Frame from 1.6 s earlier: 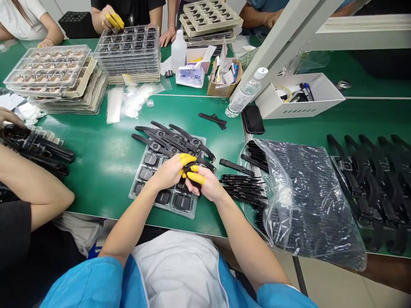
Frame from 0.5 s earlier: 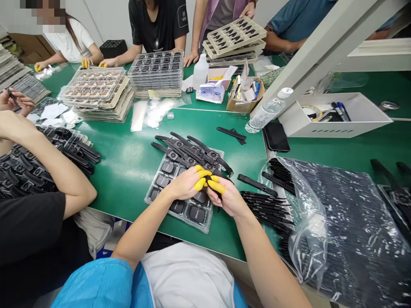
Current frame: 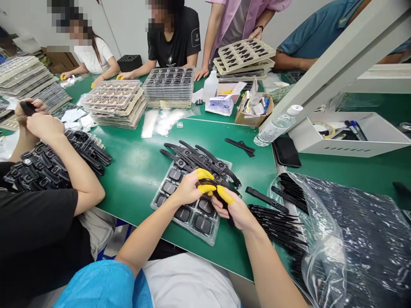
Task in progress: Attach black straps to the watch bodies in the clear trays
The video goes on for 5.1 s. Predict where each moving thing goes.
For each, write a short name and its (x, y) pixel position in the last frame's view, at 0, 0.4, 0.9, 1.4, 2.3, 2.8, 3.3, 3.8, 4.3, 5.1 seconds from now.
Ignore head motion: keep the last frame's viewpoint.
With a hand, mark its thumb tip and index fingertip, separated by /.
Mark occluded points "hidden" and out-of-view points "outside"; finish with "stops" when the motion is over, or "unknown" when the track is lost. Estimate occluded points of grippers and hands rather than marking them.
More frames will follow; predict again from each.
black smartwatch with strap: (209, 184) (202, 177) (211, 192) (213, 190) (213, 180) (210, 192) (214, 189) (214, 189) hidden hidden
black square watch body: hidden hidden hidden hidden hidden hidden hidden (188, 176) (216, 178) (216, 187)
black watch strap: (266, 199) (266, 199) (266, 199) (266, 199) (266, 199) (266, 199) (261, 192) (256, 186) (228, 200) (226, 198)
left hand: (215, 186)/(212, 181) (195, 163)/(191, 161) (205, 191)/(221, 182) (209, 190)/(222, 180) (205, 182)/(214, 169) (198, 179)/(199, 182) (197, 179)/(194, 178) (194, 185)/(190, 183) (215, 182)/(218, 175) (209, 189)/(226, 180)
right hand: (217, 187)/(217, 200) (219, 189)/(220, 191) (213, 192)/(214, 199) (217, 188)/(219, 197) (219, 194)/(217, 192) (233, 202)/(229, 201) (251, 188)/(251, 183) (254, 187)/(252, 184) (224, 189)/(223, 193) (221, 187)/(222, 196)

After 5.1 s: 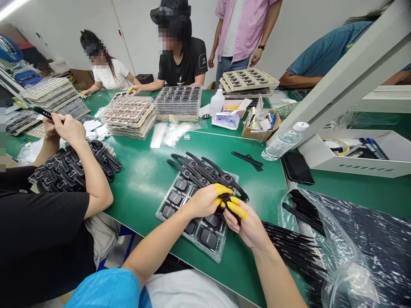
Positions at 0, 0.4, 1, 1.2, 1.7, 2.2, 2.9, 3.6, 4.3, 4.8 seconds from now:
black square watch body: (223, 199) (224, 201) (222, 201) (222, 202) (224, 200) (222, 204) (223, 201) (223, 199) (207, 189) (219, 194)
black watch strap: (233, 211) (234, 211) (232, 211) (232, 211) (234, 209) (232, 211) (233, 212) (234, 211) (192, 175) (209, 190)
left hand: (216, 201)/(233, 193) (223, 203)/(232, 195) (219, 202)/(228, 197) (220, 206)/(224, 201) (221, 201)/(231, 195) (220, 205)/(226, 200) (221, 203)/(229, 196) (222, 199)/(231, 193) (195, 170)/(191, 170) (221, 193)/(226, 184)
right hand: (228, 200)/(229, 209) (230, 200)/(234, 212) (229, 200)/(233, 213) (228, 201)/(234, 215) (231, 199)/(234, 212) (227, 202)/(231, 214) (228, 200)/(232, 212) (230, 198)/(230, 209) (218, 204)/(224, 212) (227, 200)/(225, 203)

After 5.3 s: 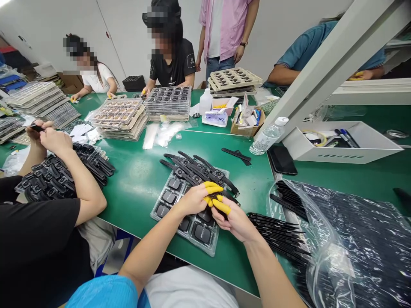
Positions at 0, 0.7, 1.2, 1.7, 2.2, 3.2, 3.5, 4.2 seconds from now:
black square watch body: (211, 196) (213, 197) (214, 199) (214, 199) (209, 196) (202, 196) stops
black watch strap: hidden hidden hidden hidden (194, 183) (184, 181) stops
beige tray of watch bodies: (85, 98) (85, 98) (85, 98) (85, 98) (85, 98) (85, 98) (194, 126) hidden
left hand: (205, 198)/(223, 190) (212, 197)/(223, 192) (214, 200)/(222, 194) (214, 201)/(222, 195) (198, 185)/(206, 175) (159, 133)/(164, 138) (173, 125)/(169, 125) unknown
right hand: (212, 198)/(216, 208) (217, 196)/(220, 204) (220, 197)/(226, 205) (216, 198)/(220, 204) unknown

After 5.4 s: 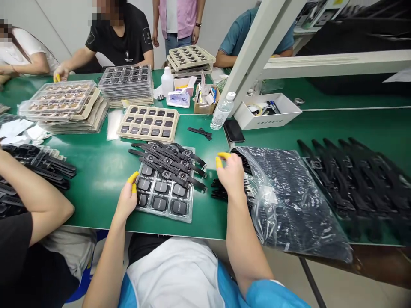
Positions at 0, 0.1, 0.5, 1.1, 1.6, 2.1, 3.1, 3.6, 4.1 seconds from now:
black watch strap: hidden (232, 157) (223, 177) (215, 178) (216, 177) (220, 181) (234, 180) (221, 239) (219, 271)
left hand: (139, 186)/(140, 173) (138, 187)/(139, 174) (139, 189)/(143, 178) (140, 196)/(142, 184) (140, 197)/(142, 185) (140, 201)/(139, 188) (142, 197)/(139, 188) (149, 192)/(152, 186) (148, 186)/(149, 184)
right hand: (219, 161)/(217, 157) (230, 163)/(230, 158) (218, 177)/(219, 173) (215, 175)/(216, 176) (216, 174)/(217, 176) (217, 175)/(217, 178) (230, 175)/(225, 175) (221, 239)/(220, 231) (214, 261)/(214, 255)

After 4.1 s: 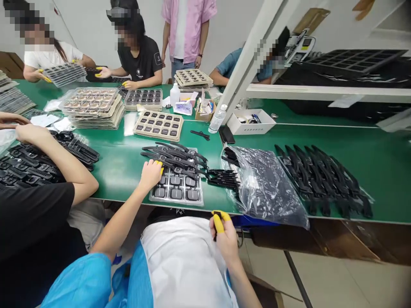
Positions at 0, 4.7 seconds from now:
black watch strap: (216, 224) (195, 211)
left hand: (161, 169)/(162, 168) (172, 210)/(178, 199)
right hand: (213, 215)/(213, 216) (193, 220)/(191, 215)

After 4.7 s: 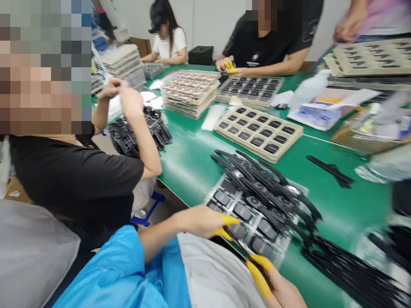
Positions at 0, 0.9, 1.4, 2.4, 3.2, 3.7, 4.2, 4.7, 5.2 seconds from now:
black watch strap: (256, 263) (337, 239) (348, 248) (260, 269) (265, 283) (262, 291) (261, 289) (263, 286) (263, 280)
black square watch body: (268, 229) (268, 229) (271, 220) (257, 248) (262, 257) (251, 258) (253, 257) (253, 256) (255, 253)
left hand: (224, 237)/(236, 231) (238, 187)/(235, 186) (270, 230)/(267, 228) (235, 238)/(259, 246) (244, 254)/(265, 256) (237, 257)/(250, 260) (245, 259)/(262, 261) (244, 257)/(258, 256) (242, 254)/(263, 253)
right hand: (247, 272)/(246, 260) (322, 229)/(330, 222) (329, 240)/(330, 242) (259, 254)/(245, 254) (271, 265)/(251, 261) (267, 263)/(246, 265) (267, 263)/(248, 268) (265, 262)/(250, 267) (267, 260)/(251, 266)

